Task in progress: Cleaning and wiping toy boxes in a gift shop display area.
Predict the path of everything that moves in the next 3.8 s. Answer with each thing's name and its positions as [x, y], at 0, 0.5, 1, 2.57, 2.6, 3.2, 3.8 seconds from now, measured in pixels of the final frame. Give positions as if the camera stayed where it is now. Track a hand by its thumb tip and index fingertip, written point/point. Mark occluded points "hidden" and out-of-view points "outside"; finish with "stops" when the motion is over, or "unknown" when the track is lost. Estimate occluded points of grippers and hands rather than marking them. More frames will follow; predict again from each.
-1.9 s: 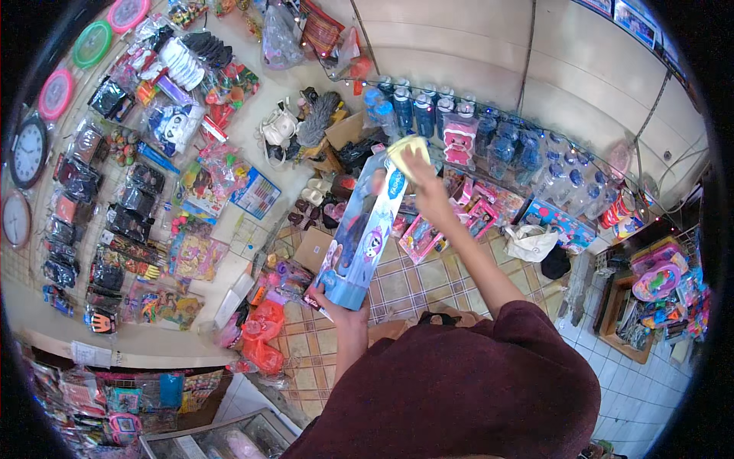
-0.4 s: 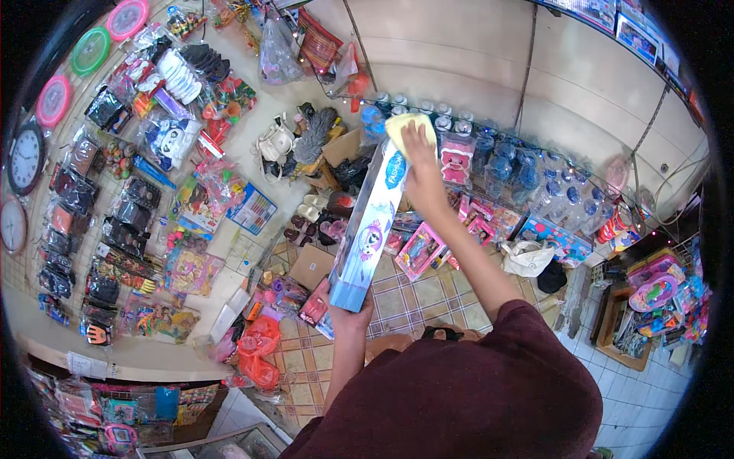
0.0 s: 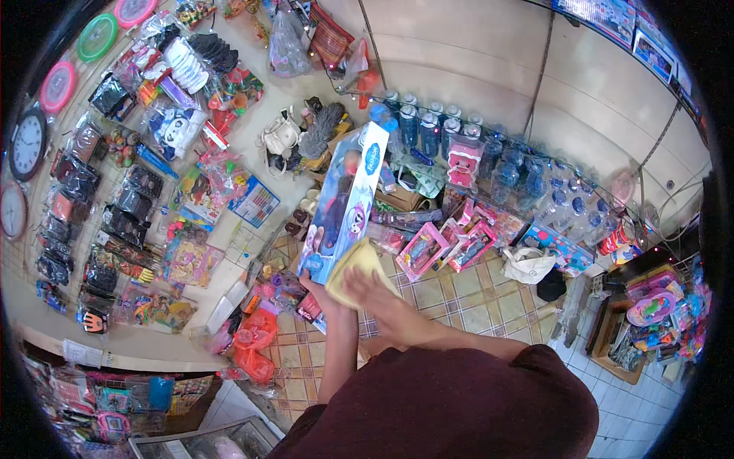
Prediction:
blue fashion doll box: [343, 204] [333, 222] [376, 236] [376, 233] [372, 233] [353, 215] [374, 267]
yellow cleaning cloth: [359, 273] [463, 190] [395, 142] [389, 172] [385, 183] [383, 301] [468, 190]
left hand: [303, 267]/[321, 248] [331, 290]/[285, 288] [387, 316]/[349, 283] [394, 317]/[361, 280] [392, 316]/[360, 276] [356, 263]/[319, 247] [301, 315]/[308, 290]
right hand: [378, 306]/[349, 280] [475, 197]/[467, 158] [413, 174]/[387, 143] [403, 205]/[380, 173] [401, 218]/[376, 184] [417, 307]/[379, 301] [486, 205]/[467, 164]

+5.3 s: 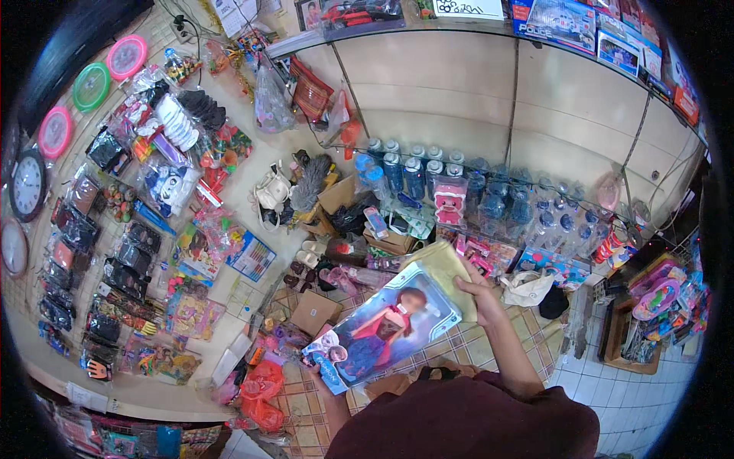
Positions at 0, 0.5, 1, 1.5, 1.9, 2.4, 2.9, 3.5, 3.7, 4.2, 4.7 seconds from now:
blue fashion doll box: [381, 327] [384, 331] [387, 345] [389, 349] [386, 352] [367, 321] [390, 310] [385, 321] [384, 317] [382, 329] [365, 329]
yellow cleaning cloth: [445, 273] [445, 283] [406, 294] [391, 275] [365, 316] [423, 323] [432, 270] [465, 297] [458, 284] [413, 304] [458, 309]
left hand: [315, 366]/[319, 350] [303, 362]/[316, 348] [376, 326]/[367, 297] [373, 324]/[371, 301] [373, 334]/[371, 315] [354, 317]/[348, 290] [397, 330]/[369, 302] [388, 339]/[357, 324] [378, 338]/[349, 321] [401, 334]/[369, 314] [348, 340]/[323, 327]
right hand: [456, 279]/[454, 257] [439, 311]/[443, 270] [411, 333]/[404, 284] [417, 300]/[393, 272] [414, 332]/[361, 324] [460, 340]/[420, 331] [446, 306]/[422, 272] [460, 302]/[443, 280] [469, 295]/[465, 261] [411, 329]/[391, 309] [442, 313]/[434, 300]

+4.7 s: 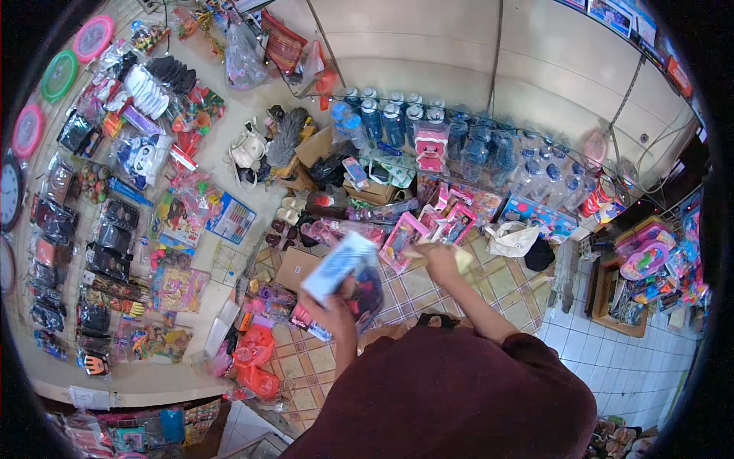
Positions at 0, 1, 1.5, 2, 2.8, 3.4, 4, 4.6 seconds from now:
blue fashion doll box: [346, 279] [355, 295] [297, 267] [333, 280] [346, 291] [383, 311] [392, 301] [356, 296]
yellow cleaning cloth: [443, 255] [366, 236] [398, 291] [381, 211] [395, 237] [377, 268] [392, 228] [389, 271]
left hand: [330, 292]/[304, 282] [303, 297]/[314, 282] [281, 308]/[288, 292] [302, 300]/[313, 290] [297, 313]/[305, 307] [390, 300]/[360, 262] [393, 305]/[368, 279] [375, 294]/[347, 279]
right hand: [426, 259]/[416, 246] [397, 267]/[363, 248] [423, 310]/[386, 312] [412, 241]/[386, 201] [385, 274]/[400, 224] [392, 305]/[379, 265] [416, 263]/[389, 231] [388, 294]/[364, 267]

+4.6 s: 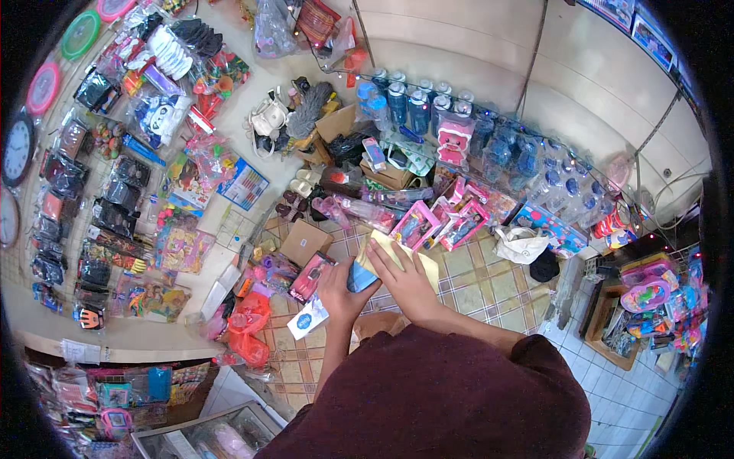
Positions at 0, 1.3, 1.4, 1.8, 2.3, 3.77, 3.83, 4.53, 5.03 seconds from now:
blue fashion doll box: [359, 279] [367, 275] [368, 274] [391, 278] [368, 256] [367, 251] [362, 252] [369, 285] [359, 264]
yellow cleaning cloth: [397, 259] [413, 245] [414, 248] [417, 243] hidden [425, 227] [428, 226] [341, 211] [424, 273]
left hand: [379, 280]/[353, 260] [379, 282]/[353, 264] [375, 283]/[346, 266] [378, 298]/[362, 265] [406, 302]/[419, 282] [298, 263]/[315, 226] [298, 264]/[314, 226] [314, 261]/[328, 224] [300, 266]/[327, 227]
right hand: [392, 281]/[372, 251] [420, 270]/[398, 242] [422, 274]/[409, 241] [421, 253]/[419, 225] [424, 247]/[405, 252] [438, 242]/[428, 221] [437, 231]/[432, 212] [357, 244]/[306, 221] [455, 285]/[415, 278]

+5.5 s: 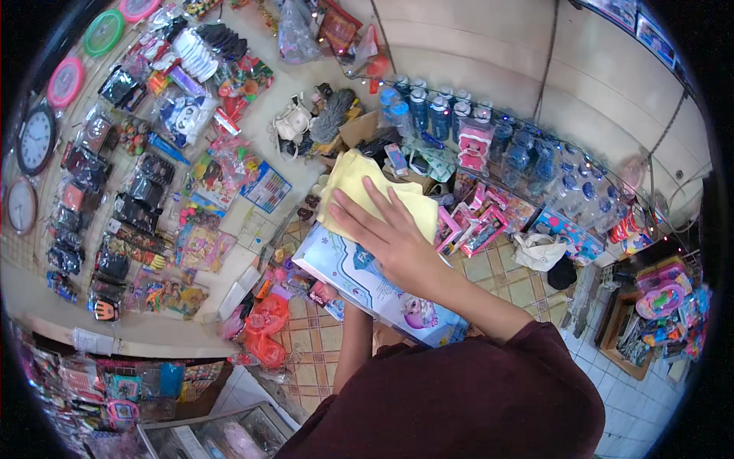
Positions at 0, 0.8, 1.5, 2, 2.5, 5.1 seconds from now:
blue fashion doll box: [376, 279] [373, 261] [373, 262] [384, 261] [384, 251] hidden
yellow cleaning cloth: [374, 204] [417, 180] [459, 274] [391, 201] [474, 271] [395, 201]
right hand: [381, 240]/[337, 210] [452, 217]/[419, 181] [486, 283]/[451, 264] [399, 242]/[361, 208] [504, 268]/[465, 263] [400, 220]/[365, 204]

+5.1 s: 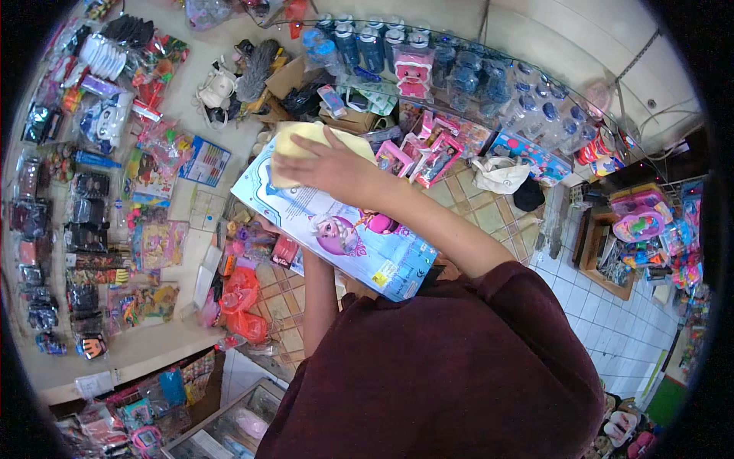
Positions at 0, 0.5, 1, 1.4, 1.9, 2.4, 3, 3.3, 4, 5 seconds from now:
blue fashion doll box: hidden hidden hidden [315, 215] [298, 202] hidden hidden hidden hidden [297, 226]
yellow cleaning cloth: [318, 154] [444, 238] [332, 116] [344, 213] [449, 191] [344, 229] [354, 135] [291, 156] [439, 210] [375, 237]
right hand: [328, 174]/[282, 166] [474, 244]/[435, 243] [350, 133]/[311, 107] [367, 243]/[320, 235] [465, 197]/[441, 174] [376, 255]/[334, 257] [381, 157]/[351, 121] [306, 186]/[260, 176] [448, 213]/[429, 199] [393, 256]/[363, 255]

